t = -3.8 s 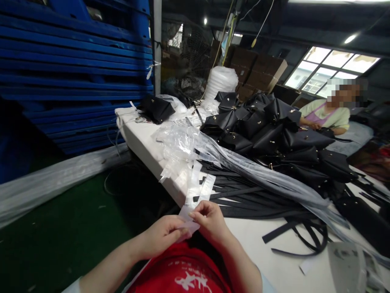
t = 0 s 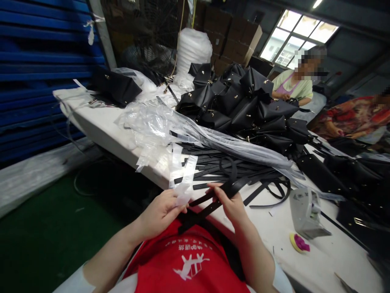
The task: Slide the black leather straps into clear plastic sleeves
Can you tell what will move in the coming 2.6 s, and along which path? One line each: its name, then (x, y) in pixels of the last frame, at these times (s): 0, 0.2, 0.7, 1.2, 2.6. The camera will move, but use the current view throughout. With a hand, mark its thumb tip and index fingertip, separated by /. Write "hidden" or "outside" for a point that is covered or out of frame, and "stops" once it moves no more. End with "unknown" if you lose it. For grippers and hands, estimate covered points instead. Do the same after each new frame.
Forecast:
clear plastic sleeves: (183, 195) (184, 206) (189, 211) (190, 214) (180, 212)
black leather straps: (224, 192) (237, 186) (235, 187) (227, 194) (245, 198)
left hand: (186, 208)/(187, 218) (185, 214)/(185, 225) (192, 224)/(188, 238) (193, 227)/(191, 239) (184, 221)/(183, 228)
right hand: (214, 189)/(207, 187) (233, 182)/(225, 177) (234, 181)/(225, 177) (224, 187)/(214, 184) (286, 182)/(258, 179)

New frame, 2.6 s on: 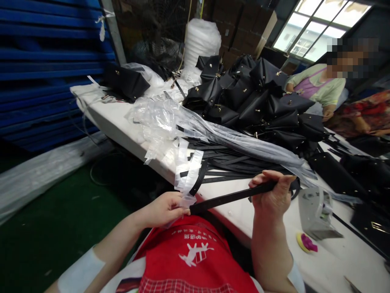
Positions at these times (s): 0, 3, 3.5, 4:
clear plastic sleeves: (185, 203) hidden hidden (200, 204)
black leather straps: (250, 192) hidden (238, 182) (237, 186)

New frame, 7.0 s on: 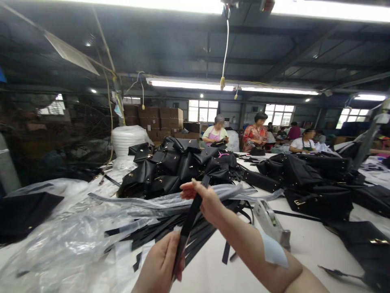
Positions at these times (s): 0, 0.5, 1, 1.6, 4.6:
clear plastic sleeves: (179, 256) (186, 243) (185, 254) (176, 247) hidden
black leather straps: (192, 213) (205, 185) (210, 182) (206, 166) hidden
left hand: (181, 229)/(182, 251) (198, 192)/(202, 207) (206, 180)/(211, 197) (203, 159)/(206, 176) unknown
right hand: (192, 183)/(178, 194) (208, 143)/(189, 162) (220, 124)/(217, 123) (213, 114)/(207, 127) (281, 263)/(283, 256)

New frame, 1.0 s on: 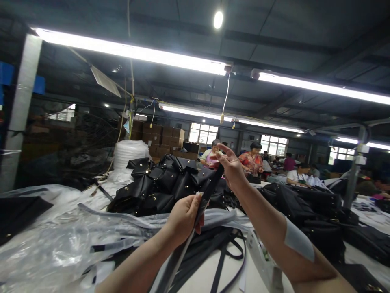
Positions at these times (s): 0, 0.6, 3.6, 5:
clear plastic sleeves: (182, 252) (176, 243) hidden hidden
black leather straps: (206, 195) (204, 182) hidden hidden
left hand: (203, 192)/(206, 209) (203, 176)/(204, 190) unknown
right hand: (217, 153)/(215, 151) (212, 146)/(208, 153) outside outside

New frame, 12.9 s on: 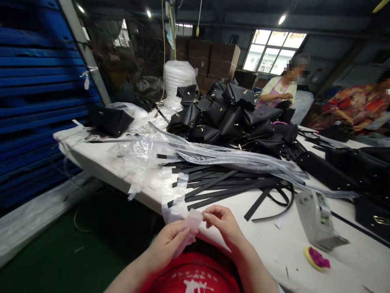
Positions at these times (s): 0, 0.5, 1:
right hand: (204, 215)/(202, 217) (200, 223)/(196, 222) (197, 222)/(206, 227)

